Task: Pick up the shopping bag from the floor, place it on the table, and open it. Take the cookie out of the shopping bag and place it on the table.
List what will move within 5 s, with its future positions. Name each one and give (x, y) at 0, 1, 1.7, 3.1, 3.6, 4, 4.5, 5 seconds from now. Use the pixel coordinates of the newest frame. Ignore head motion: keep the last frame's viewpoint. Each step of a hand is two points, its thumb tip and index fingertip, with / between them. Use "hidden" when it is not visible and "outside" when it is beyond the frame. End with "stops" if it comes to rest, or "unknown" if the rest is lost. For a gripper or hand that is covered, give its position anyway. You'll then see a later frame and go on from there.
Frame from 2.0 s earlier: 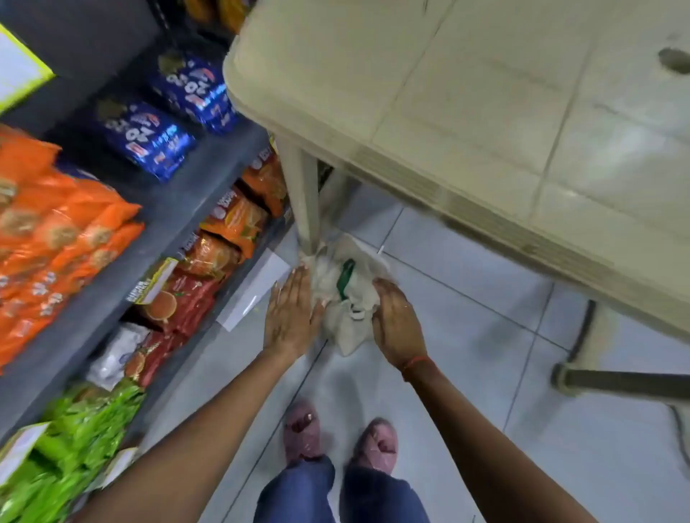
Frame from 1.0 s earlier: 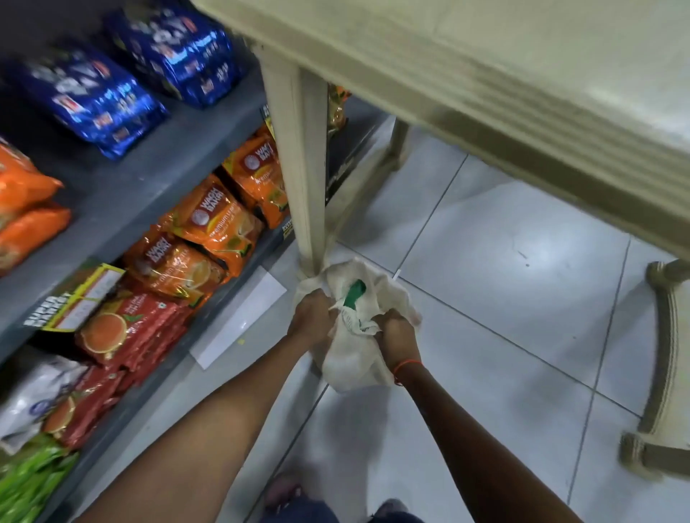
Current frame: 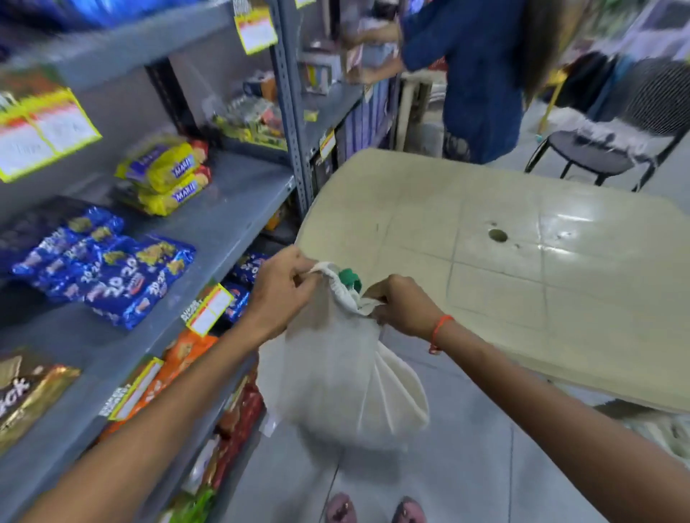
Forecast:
white cloth shopping bag with green handles: (340, 367) (398, 164) (368, 230) (371, 232) (371, 238) (376, 226) (381, 216) (384, 222)
left hand: (317, 271)/(315, 277) (372, 61)/(359, 85) (347, 208)/(343, 210) (330, 198)/(326, 198) (361, 214)/(361, 220) (340, 280)/(343, 234) (354, 267)/(350, 221) (374, 199)/(377, 177)
right hand: (375, 312)/(366, 311) (416, 96)/(416, 100) (375, 219)/(379, 214) (417, 192)/(418, 192) (386, 213)/(386, 215) (381, 283)/(397, 235) (387, 263)/(400, 219) (418, 187)/(423, 171)

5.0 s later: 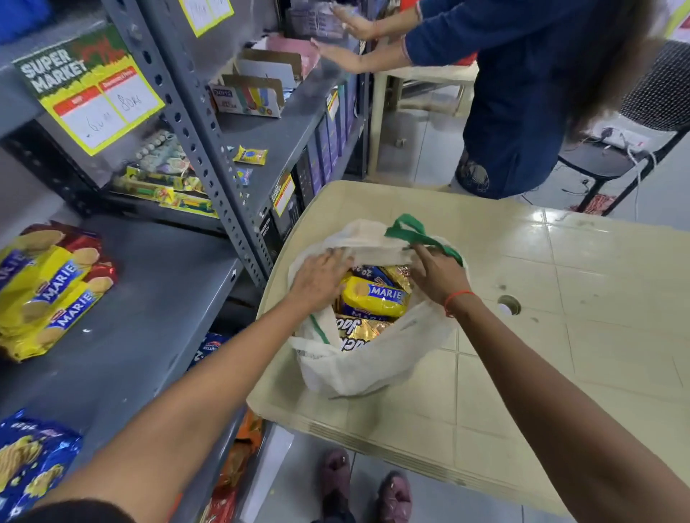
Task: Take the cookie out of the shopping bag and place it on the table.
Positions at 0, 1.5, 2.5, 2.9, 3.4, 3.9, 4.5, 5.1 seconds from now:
yellow Marie biscuit pack: (373, 297) (373, 297) (387, 278) (422, 245) (488, 304) stops
gold Krack Jack biscuit pack: (361, 331) (361, 331) (361, 331) (361, 331) (361, 331) (361, 331) (355, 341) (433, 284)
left hand: (352, 287)/(353, 252) (330, 364)/(328, 291) (351, 280)/(358, 268) (410, 254)/(402, 232) (474, 313)/(478, 305) (416, 296)/(422, 281) (336, 360)/(342, 304) (437, 293)/(436, 282)
right hand: (410, 268)/(415, 242) (374, 377)/(395, 304) (401, 293)/(408, 265) (446, 247)/(445, 247) (500, 308)/(503, 301) (449, 295)/(452, 279) (365, 363)/(367, 319) (436, 291)/(450, 294)

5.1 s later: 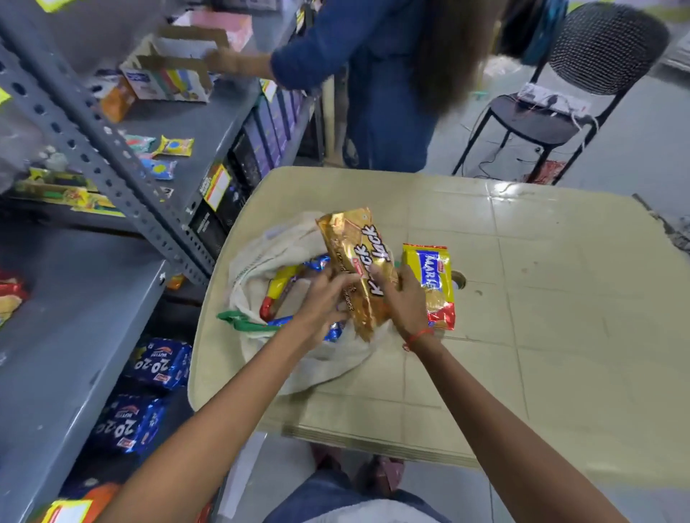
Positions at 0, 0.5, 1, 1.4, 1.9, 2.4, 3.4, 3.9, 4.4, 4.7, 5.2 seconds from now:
gold Krack Jack biscuit pack: (360, 270) (417, 395) (421, 383) stops
blue 20-20 cookie pack: (307, 327) (307, 327) (307, 327) (314, 324) (313, 317) (332, 262) (497, 289) stops
left hand: (367, 278)/(367, 266) (405, 383)/(406, 382) (390, 344)/(390, 339) (305, 338)/(298, 316) (310, 330)/(304, 298) (312, 262)/(313, 268) (490, 309)/(488, 291) (376, 246)/(376, 248) (291, 263)/(293, 240) (282, 255)/(287, 238) (328, 269)/(321, 282)
right hand: (365, 277)/(384, 277) (423, 381)/(430, 376) (407, 346)/(422, 331) (324, 332)/(332, 308) (320, 336)/(333, 305) (338, 280)/(343, 251) (517, 304)/(512, 291) (390, 259)/(388, 252) (315, 269)/(323, 247) (320, 260)/(325, 255) (341, 280)/(347, 284)

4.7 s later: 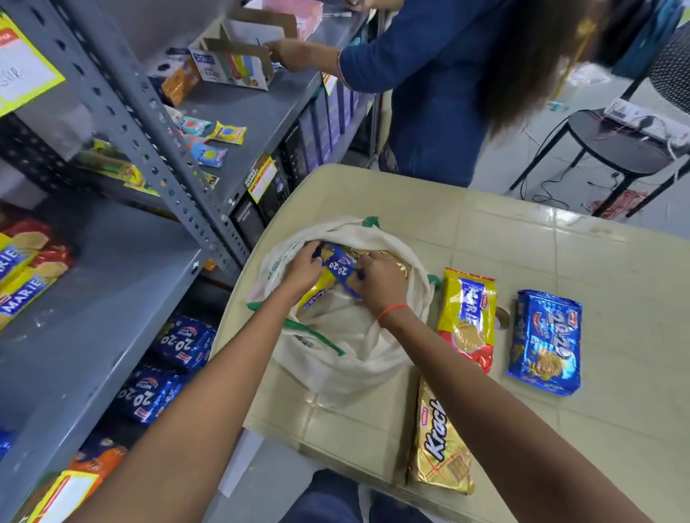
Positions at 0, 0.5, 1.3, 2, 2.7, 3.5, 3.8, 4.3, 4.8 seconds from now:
blue 20-20 cookie pack: (342, 266) (351, 288) (493, 382) (552, 449) stops
yellow Marie biscuit pack: (316, 292) (316, 292) (316, 292) (316, 292) (323, 276) (311, 283) (339, 265) (507, 305) (629, 366)
left hand: (316, 262)/(324, 243) (361, 286)/(351, 297) (480, 385)/(479, 375) (505, 408)/(509, 406) (318, 289)/(308, 267) (305, 238)/(299, 255) (321, 229)/(326, 257) (511, 300)/(503, 300) (617, 378)/(624, 363)
right hand: (354, 276)/(360, 270) (372, 300)/(378, 304) (509, 383)/(525, 387) (535, 393)/(551, 385) (342, 300)/(353, 287) (314, 285)/(333, 281) (349, 270)/(367, 250) (537, 293)/(525, 308) (656, 370)/(651, 362)

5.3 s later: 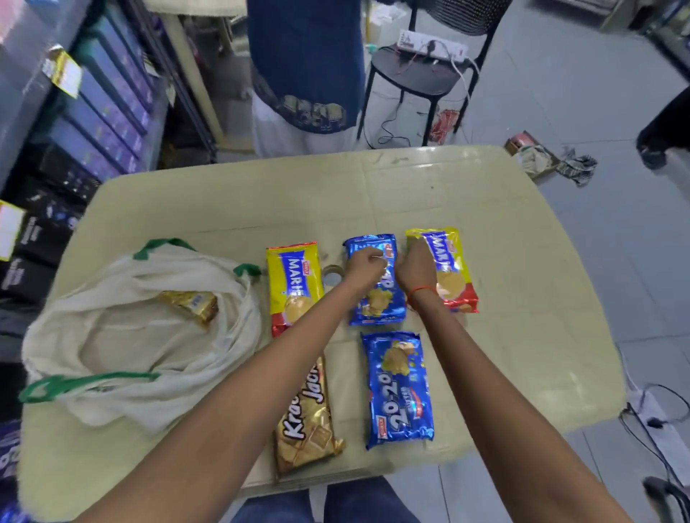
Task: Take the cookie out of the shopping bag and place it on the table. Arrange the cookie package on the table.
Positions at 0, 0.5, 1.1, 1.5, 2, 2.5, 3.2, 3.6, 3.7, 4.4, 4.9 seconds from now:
blue 20-20 cookie pack: (397, 388) (397, 388) (397, 388) (397, 388) (397, 388) (397, 388) (397, 388) (397, 388) (397, 388) (392, 349) (381, 279)
gold Krack Jack biscuit pack: (193, 304) (186, 307) (178, 280) (160, 287) (158, 304) (250, 317) (478, 369) (479, 381) stops
left hand: (375, 265)/(378, 259) (172, 306)/(177, 297) (149, 273)/(147, 250) (135, 289)/(142, 295) (137, 297)/(145, 304) (241, 313)/(235, 307) (454, 377)/(459, 371) (458, 384)/(455, 377) (436, 367)/(432, 359) (374, 333)/(371, 325) (361, 280)/(370, 268)
right hand: (394, 253)/(402, 247) (183, 302)/(195, 312) (170, 315)/(206, 265) (180, 287)/(168, 312) (163, 295)/(179, 306) (264, 299)/(272, 308) (491, 363)/(488, 363) (490, 365)/(495, 361) (481, 353)/(493, 342) (403, 337)/(407, 330) (396, 286)/(404, 260)

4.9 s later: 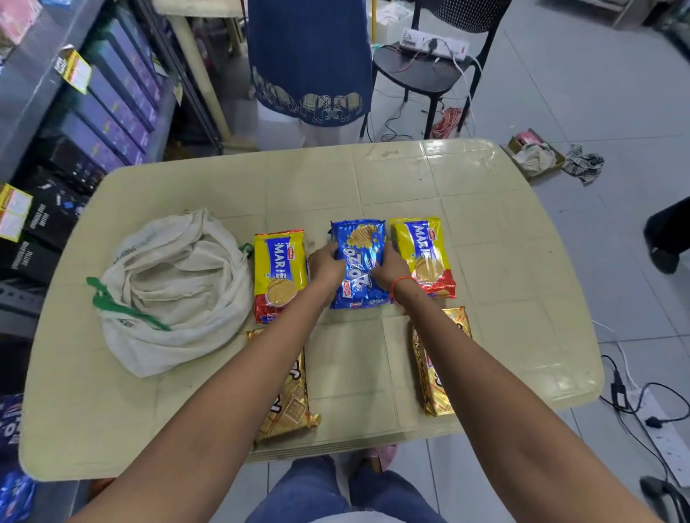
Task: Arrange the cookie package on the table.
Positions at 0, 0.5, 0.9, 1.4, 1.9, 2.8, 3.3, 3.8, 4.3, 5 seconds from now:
gold Krack Jack biscuit pack: (282, 390) (282, 390) (282, 390) (282, 390) hidden hidden hidden hidden hidden (265, 417)
yellow Marie biscuit pack: (424, 256) (424, 256) (424, 256) (424, 256) (424, 256) (422, 250) (316, 221) (275, 254) stops
gold Krack Jack biscuit pack: (442, 361) (442, 361) (437, 364) (291, 371) (272, 379) (273, 366) (273, 366) (273, 366) (269, 382) (237, 417)
left hand: (339, 263)/(348, 252) (377, 291)/(376, 281) (422, 365)/(422, 355) (272, 372)/(258, 359) (279, 349)/(242, 323) (424, 261)/(406, 251) (319, 234)/(297, 229) (258, 276)/(251, 278) (239, 392)/(239, 426) (211, 419)/(234, 431)
right hand: (373, 270)/(383, 245) (415, 286)/(423, 268) (441, 360)/(459, 363) (294, 363)/(320, 358) (302, 334)/(324, 329) (433, 255)/(437, 257) (323, 237)/(328, 246) (273, 264)/(281, 251) (262, 321)/(257, 313) (233, 368)/(262, 341)

